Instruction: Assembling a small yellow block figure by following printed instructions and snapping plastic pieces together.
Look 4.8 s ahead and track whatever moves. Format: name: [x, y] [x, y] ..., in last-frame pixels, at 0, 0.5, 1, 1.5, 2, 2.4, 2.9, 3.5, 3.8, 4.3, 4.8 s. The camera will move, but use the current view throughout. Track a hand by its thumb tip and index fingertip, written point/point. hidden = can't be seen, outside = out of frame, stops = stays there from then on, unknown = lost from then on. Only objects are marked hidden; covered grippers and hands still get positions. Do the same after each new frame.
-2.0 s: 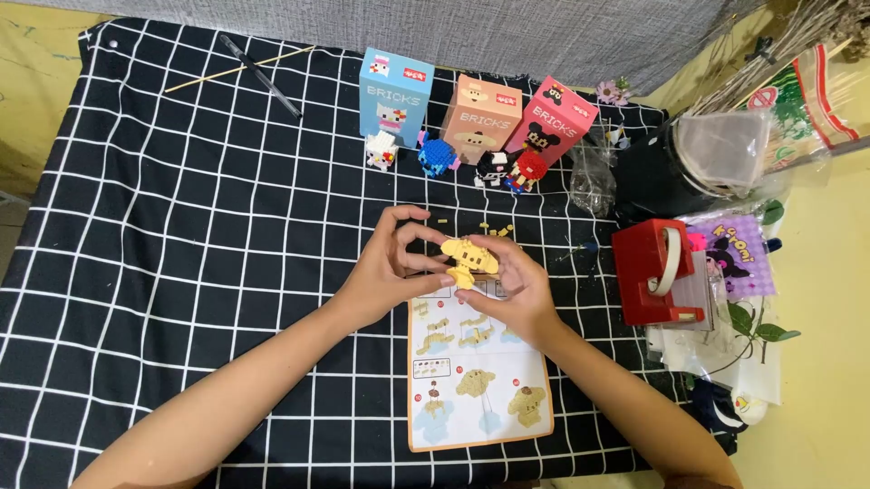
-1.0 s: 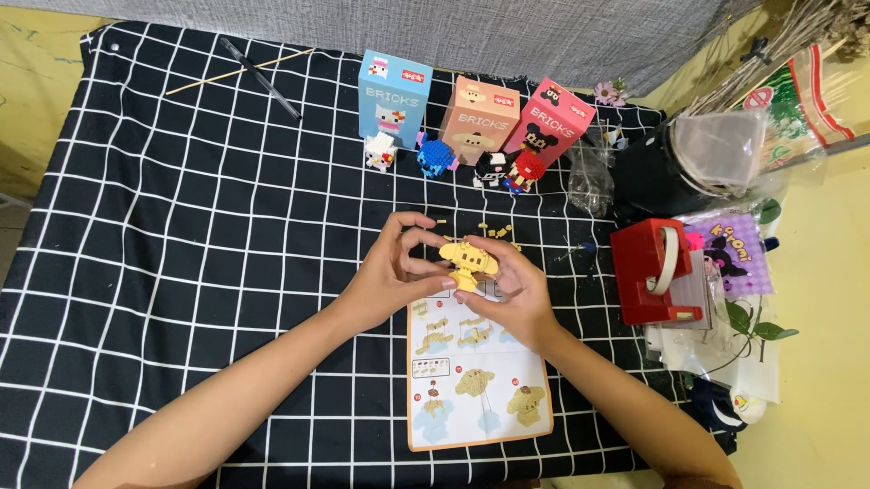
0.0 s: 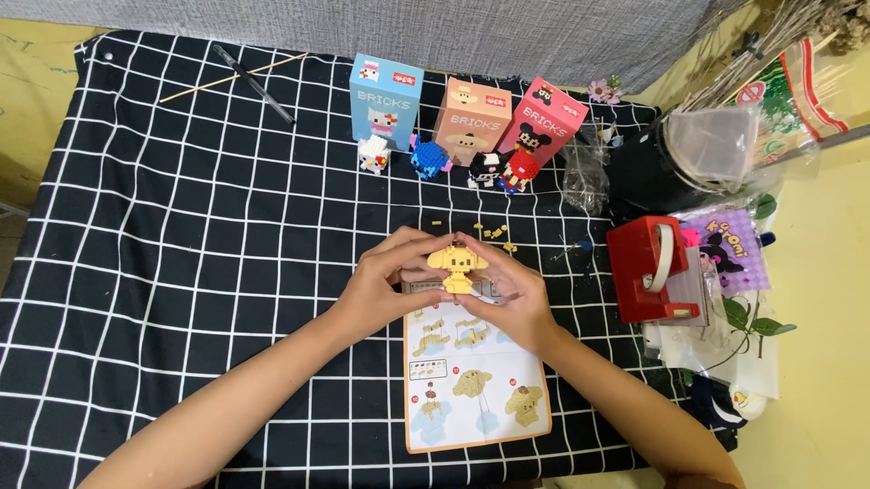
yellow brick figure body: [458, 284] [458, 284] [461, 285] [461, 285] [457, 282] [464, 279] [474, 280] [476, 284] [473, 285] stops
left hand: [449, 297]/[452, 240] [447, 300]/[451, 242] [449, 298]/[453, 242] [449, 299]/[452, 241] [453, 300]/[456, 240] [443, 274]/[438, 242] [444, 284]/[450, 249] [449, 294]/[452, 260] stops
right hand: [454, 301]/[464, 238] [459, 302]/[464, 248] [463, 301]/[467, 250] [465, 302]/[466, 250] [466, 296]/[471, 252] [475, 287]/[479, 278] [477, 298]/[484, 274] [480, 298]/[485, 272] [477, 298]/[483, 274] [478, 298]/[480, 278] [480, 301]/[480, 287]

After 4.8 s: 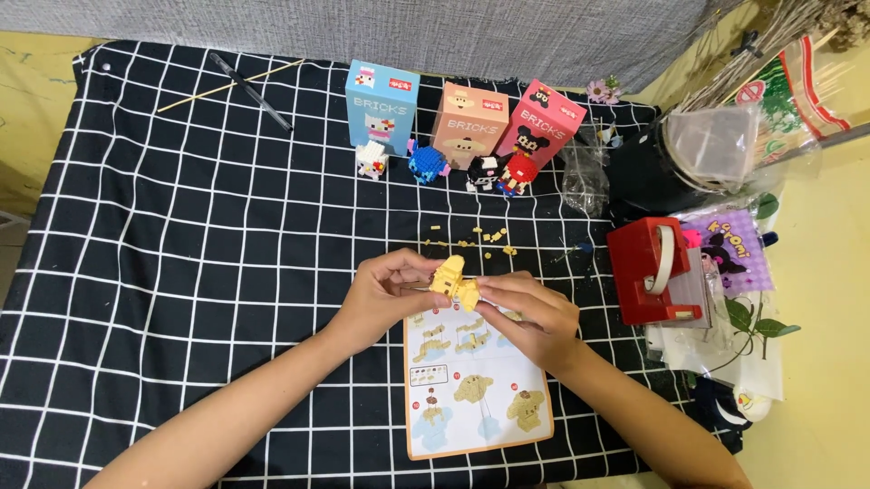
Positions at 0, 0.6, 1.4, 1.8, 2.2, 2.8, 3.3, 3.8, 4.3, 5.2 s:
yellow brick figure head: [449, 277] [449, 283] [462, 293] [466, 308] [469, 323] [468, 324] [467, 290] [472, 305] [472, 274] [507, 233]
yellow brick figure body: [468, 295] [466, 300] [454, 317] [461, 333] [467, 345] [467, 345] [464, 315] [470, 328] [469, 296] [501, 253]
left hand: [448, 304]/[446, 270] [449, 312]/[448, 277] [473, 339]/[476, 269] [466, 345]/[471, 285] [463, 349]/[473, 305] [465, 349]/[475, 302] [456, 322]/[460, 267] [460, 331]/[470, 287] [462, 305]/[469, 254] [455, 295]/[432, 223]
right hand: [477, 306]/[476, 292] [477, 308]/[477, 298] [465, 328]/[476, 284] [468, 335]/[472, 292] [472, 346]/[476, 305] [475, 347]/[477, 307] [467, 329]/[483, 259] [473, 331]/[477, 287] [477, 298]/[481, 258] [500, 265]/[521, 222]

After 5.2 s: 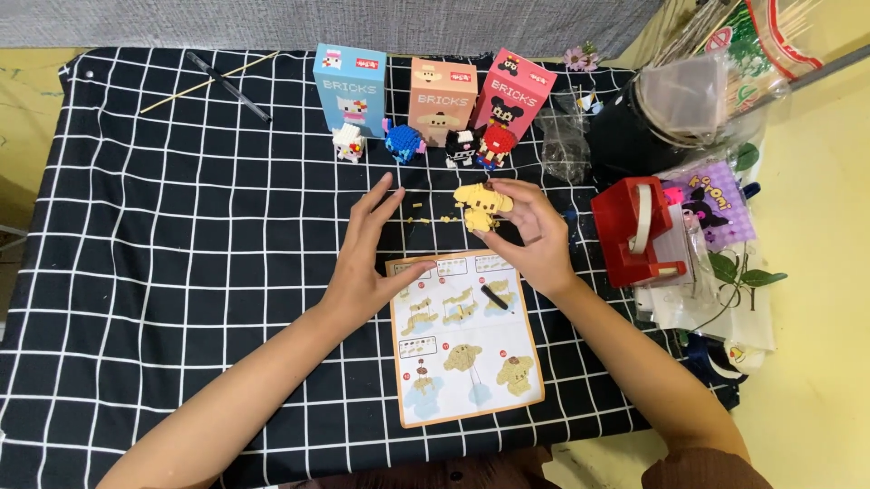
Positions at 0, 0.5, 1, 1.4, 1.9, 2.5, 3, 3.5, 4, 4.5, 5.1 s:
yellow brick figure head: [483, 200] [481, 207] [451, 228] [452, 227] [450, 230] [451, 257] [450, 256] [465, 239] [476, 235] [465, 268] [441, 271]
yellow brick figure body: [478, 220] [473, 226] [440, 251] [425, 246] [421, 248] [418, 257] [415, 257] [412, 251] [417, 255] [410, 251] hidden
left hand: [435, 263]/[404, 191] [422, 257]/[410, 208] [435, 267]/[429, 244] [432, 261]/[434, 232] [428, 259]/[429, 233] [430, 271]/[433, 244] [429, 268]/[429, 245] [427, 269]/[427, 234] [429, 277]/[424, 243] [415, 265]/[409, 244] [438, 286]/[434, 262]
right hand: [479, 232]/[495, 187] [477, 240]/[495, 193] [446, 268]/[463, 215] [461, 252]/[473, 224] [461, 253]/[470, 221] [451, 280]/[448, 242] [450, 278]/[444, 243] [465, 256]/[456, 224] [482, 246]/[467, 216] [468, 288]/[454, 257] [470, 285]/[458, 254]

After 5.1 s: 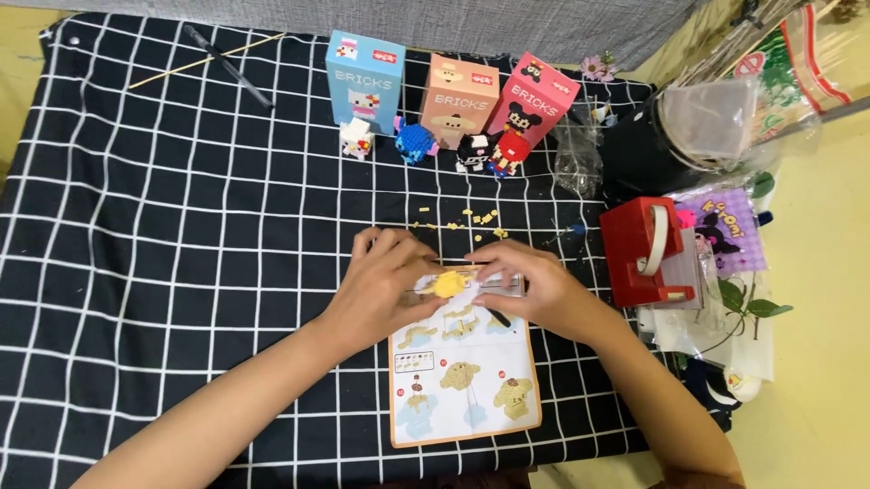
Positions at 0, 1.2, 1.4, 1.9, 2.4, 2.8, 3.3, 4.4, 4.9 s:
black brick separator tool: [499, 316] [480, 302] [481, 299] [475, 287] [469, 282] [467, 281] [469, 277] [464, 283] [480, 286]
left hand: [444, 299]/[441, 273] [450, 310]/[461, 282] [446, 312]/[460, 280] [454, 315]/[449, 280] [452, 305]/[454, 275] [451, 303]/[456, 273] [450, 293]/[462, 264] [452, 301]/[454, 274] [458, 311]/[470, 276]
right hand: [478, 300]/[468, 267] [495, 305]/[482, 298] [496, 305]/[483, 289] [494, 289]/[487, 292] [481, 299]/[477, 292] [479, 294]/[474, 289] [480, 296]/[476, 287] [480, 301]/[471, 290] [497, 300]/[486, 290]

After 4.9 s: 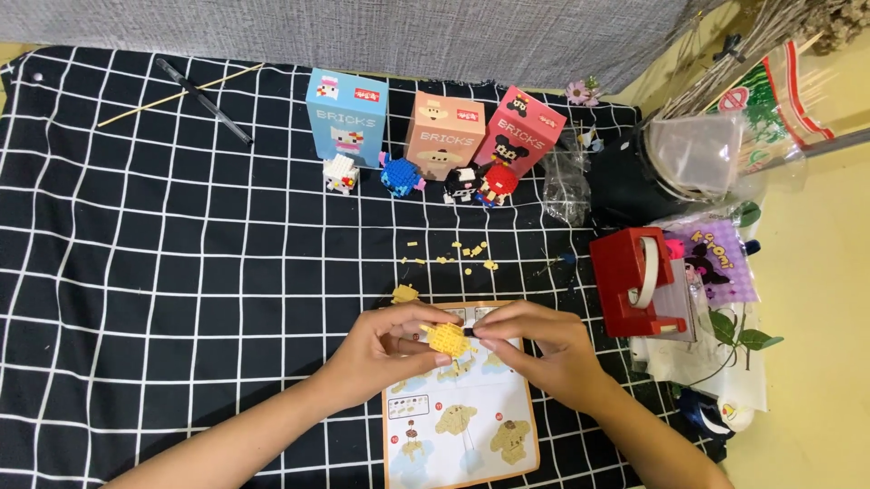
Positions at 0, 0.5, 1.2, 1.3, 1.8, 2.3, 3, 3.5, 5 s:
yellow brick figure head: [447, 340] [452, 351] [450, 342] [446, 346] [446, 346] [452, 352] [455, 364] [452, 354] [452, 341]
black brick separator tool: [470, 331] [477, 363] [470, 358] [465, 361] [461, 360] [469, 362] [469, 375] [466, 366] [481, 352]
left hand: [448, 361]/[460, 322] [446, 368]/[452, 332] [451, 384]/[460, 323] [453, 385]/[456, 330] [453, 373]/[457, 325] [449, 376]/[462, 331] [449, 391]/[464, 345] [449, 380]/[458, 339] [448, 364]/[454, 319]
right hand: [488, 346]/[477, 337] [488, 361]/[481, 354] [484, 359]/[477, 347] [479, 363]/[471, 354] [475, 354]/[466, 354] [473, 373]/[474, 356] [472, 381]/[473, 368] [475, 371]/[471, 367] [488, 362]/[491, 350]

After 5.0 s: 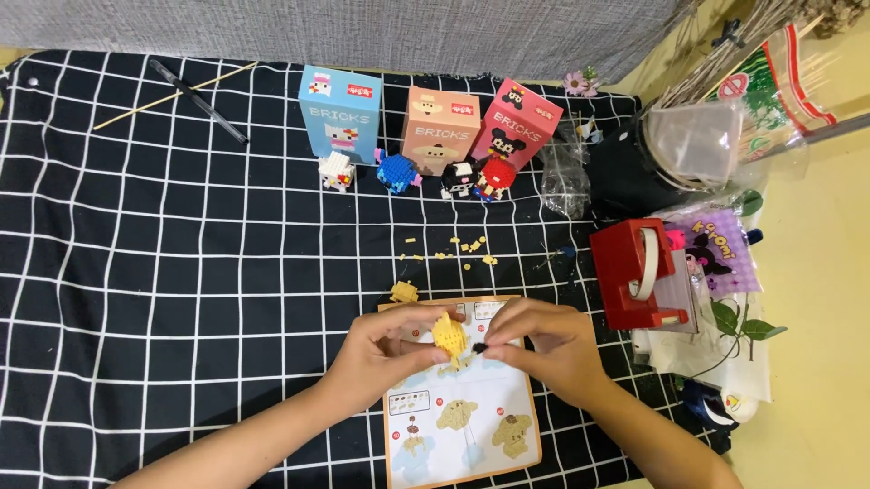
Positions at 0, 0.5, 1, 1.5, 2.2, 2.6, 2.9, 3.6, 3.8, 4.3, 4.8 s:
yellow brick figure head: [450, 337] [361, 239] [395, 266] [430, 322] [442, 338] [447, 345] [447, 350] [442, 321] [452, 330] [474, 375] [471, 372]
yellow brick figure body: [404, 292] [404, 292] [458, 309] [503, 341] [489, 344] [487, 350] [488, 352] [477, 325] [489, 324] [510, 370] [513, 371]
black brick separator tool: [480, 348] [457, 343] [457, 343] [457, 343] [457, 343] [457, 343] [457, 343] [457, 343] hidden hidden hidden
left hand: [446, 360]/[452, 315] [372, 258]/[361, 212] [379, 277]/[396, 236] [418, 345]/[431, 288] [429, 372]/[434, 312] [434, 377]/[440, 314] [439, 384]/[443, 318] [437, 356]/[441, 295] [450, 365]/[450, 307] [466, 401]/[473, 365] [462, 396]/[469, 359]
right hand: [486, 357]/[489, 346] [435, 323]/[431, 306] [466, 322]/[448, 286] [504, 355]/[502, 328] [496, 365]/[500, 325] [493, 372]/[498, 335] [499, 372]/[497, 336] [478, 346]/[481, 298] [476, 337]/[482, 305] [483, 373]/[519, 351] [484, 377]/[522, 354]

